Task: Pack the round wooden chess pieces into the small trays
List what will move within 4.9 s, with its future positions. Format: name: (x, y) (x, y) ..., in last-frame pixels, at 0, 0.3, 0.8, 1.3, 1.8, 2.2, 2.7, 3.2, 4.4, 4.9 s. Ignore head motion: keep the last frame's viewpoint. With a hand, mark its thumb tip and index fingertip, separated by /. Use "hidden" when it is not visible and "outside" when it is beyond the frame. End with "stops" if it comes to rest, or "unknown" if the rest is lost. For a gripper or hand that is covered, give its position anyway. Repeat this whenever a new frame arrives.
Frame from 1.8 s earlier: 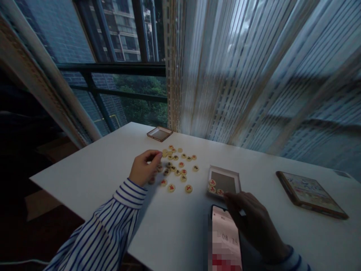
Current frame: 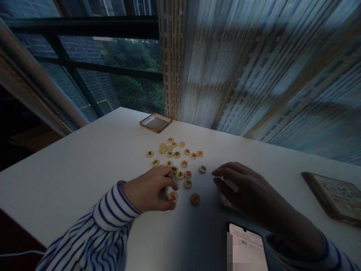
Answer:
round wooden chess piece with red character: (173, 197) (174, 197) (189, 182) (199, 189) (201, 191) (210, 189) (239, 182) (229, 183) hidden hidden
left hand: (173, 206)/(177, 194) (172, 205)/(177, 194) (191, 190)/(191, 180) (199, 197)/(200, 184) (199, 196)/(204, 183) (205, 196)/(210, 183) (231, 189)/(233, 177) (229, 190)/(223, 180) (219, 185)/(217, 180) (218, 185)/(217, 181)
right hand: (217, 180)/(211, 177) (214, 184)/(207, 180) (209, 187)/(205, 188) (204, 190)/(200, 188) (210, 193)/(201, 188) (222, 199)/(214, 191) (257, 195)/(245, 186) (237, 192)/(229, 184) (240, 192)/(238, 194) (241, 192)/(241, 197)

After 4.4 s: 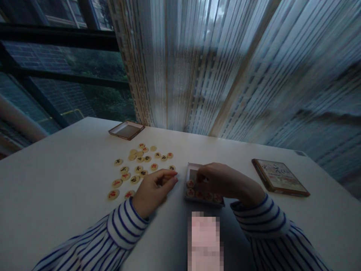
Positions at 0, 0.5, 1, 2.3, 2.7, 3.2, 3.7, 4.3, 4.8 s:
left hand: (178, 180)/(178, 175) (177, 180)/(178, 177) (177, 180)/(178, 177) (177, 180)/(178, 179) (177, 181)/(178, 179) (175, 179)/(176, 180) (169, 178)/(171, 178) (120, 196)/(125, 188) (130, 201)/(128, 194)
right hand: (199, 183)/(200, 185) (201, 184)/(204, 188) (201, 185)/(202, 187) (204, 186)/(203, 189) (205, 183)/(205, 187) (203, 164)/(204, 168) (198, 170)/(202, 174) (191, 185)/(193, 190) (176, 193)/(177, 197)

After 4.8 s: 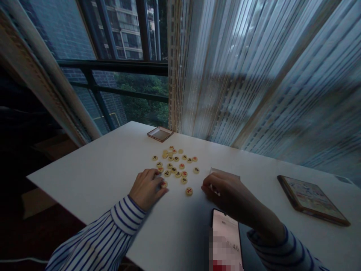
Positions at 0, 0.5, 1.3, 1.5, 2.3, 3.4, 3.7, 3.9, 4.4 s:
round wooden chess piece with red character: (164, 184) (172, 180) (206, 164) (207, 167) (212, 179) stops
left hand: (165, 189)/(164, 183) (171, 184)/(173, 176) (210, 169)/(210, 159) (210, 172)/(210, 162) (215, 183)/(215, 172) (215, 182)/(212, 175) stops
right hand: (206, 186)/(206, 191) (208, 188)/(208, 192) (226, 175)/(223, 178) (231, 174)/(227, 176) (220, 182)/(218, 183) (219, 180)/(216, 181) (219, 182)/(215, 178) stops

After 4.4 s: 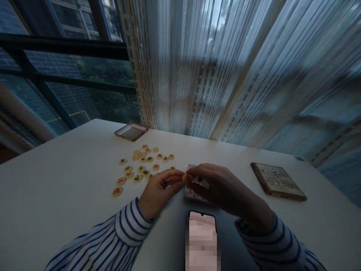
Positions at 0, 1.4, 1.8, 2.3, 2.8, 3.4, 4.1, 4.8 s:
round wooden chess piece with red character: (186, 178) (208, 186) (207, 186) (207, 187) (208, 187) (207, 186) hidden hidden
right hand: (191, 185)/(186, 180) (209, 186)/(210, 187) (210, 188)/(210, 190) (210, 187)/(209, 188) (212, 188)/(209, 190) (211, 188)/(209, 190) (212, 187)/(207, 189) (206, 187)/(200, 188)

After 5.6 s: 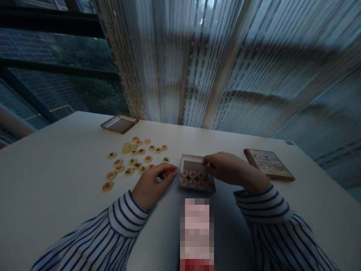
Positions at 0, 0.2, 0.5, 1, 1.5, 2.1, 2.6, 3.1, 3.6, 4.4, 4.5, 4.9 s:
left hand: (175, 174)/(176, 170) (174, 175)/(175, 176) (176, 178)/(178, 176) (178, 186)/(181, 176) (160, 171)/(162, 174) (133, 177)/(136, 177) (137, 200)/(140, 200) (138, 203)/(142, 203) (136, 202)/(140, 201) (112, 177)/(108, 169) stops
right hand: (209, 168)/(205, 168) (210, 166)/(208, 168) (212, 179)/(206, 177) (213, 189)/(211, 175) (223, 179)/(221, 183) (217, 182)/(214, 179) (212, 187)/(211, 178) (207, 190)/(205, 182) (190, 191)/(189, 190) (147, 178)/(145, 178) (148, 178)/(146, 176) (150, 177)/(148, 175)

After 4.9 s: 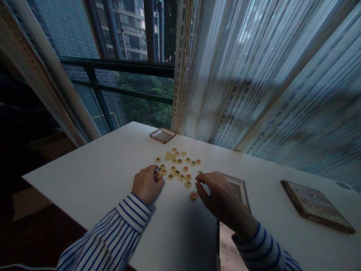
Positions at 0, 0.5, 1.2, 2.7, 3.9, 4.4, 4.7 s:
round wooden chess piece with red character: (159, 172) (163, 171) (186, 179) (235, 200) (240, 198) (240, 197) (249, 194)
left hand: (160, 176)/(158, 168) (163, 174)/(162, 165) (188, 180)/(188, 174) (246, 212)/(232, 199) (240, 199)/(237, 196) (239, 198)/(236, 195) (231, 190)/(229, 191)
right hand: (199, 184)/(195, 182) (198, 185)/(195, 183) (214, 193)/(211, 191) (245, 211)/(241, 201) (244, 207)/(241, 195) (244, 206)/(242, 195) (251, 200)/(250, 191)

